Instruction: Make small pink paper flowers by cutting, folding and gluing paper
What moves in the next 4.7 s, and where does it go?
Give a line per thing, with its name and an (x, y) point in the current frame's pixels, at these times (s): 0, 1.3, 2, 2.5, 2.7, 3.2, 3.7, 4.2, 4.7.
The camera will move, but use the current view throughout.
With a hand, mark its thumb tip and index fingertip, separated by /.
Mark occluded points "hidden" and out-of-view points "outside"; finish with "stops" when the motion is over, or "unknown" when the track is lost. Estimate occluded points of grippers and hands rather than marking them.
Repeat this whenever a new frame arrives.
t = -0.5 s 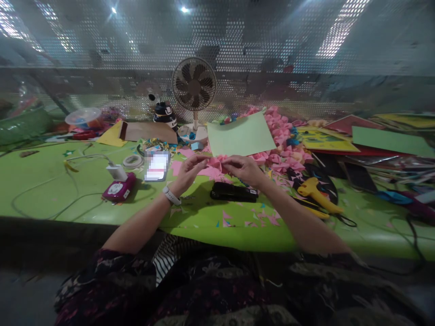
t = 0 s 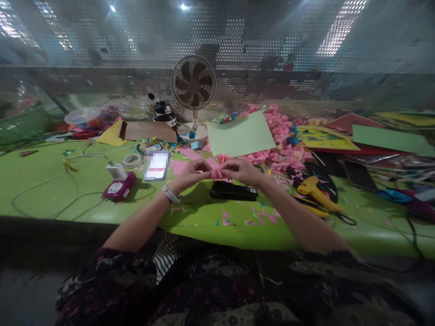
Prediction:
small pink paper flower: (216, 172) (216, 172) (216, 169) (216, 162) (215, 164) (214, 164) (227, 184) (242, 143) (220, 159)
left hand: (214, 173)/(209, 171) (214, 172)/(211, 173) (214, 170)/(211, 171) (213, 166)/(209, 170) (213, 168)/(210, 173) (210, 168)/(209, 172) (203, 156)/(203, 160) (208, 160)/(207, 164) (211, 163)/(208, 154)
right hand: (220, 173)/(220, 175) (218, 174)/(219, 175) (218, 172)/(219, 172) (222, 166)/(217, 157) (223, 167)/(217, 157) (223, 165)/(218, 155) (234, 179)/(226, 177) (234, 146)/(233, 143) (218, 163)/(217, 159)

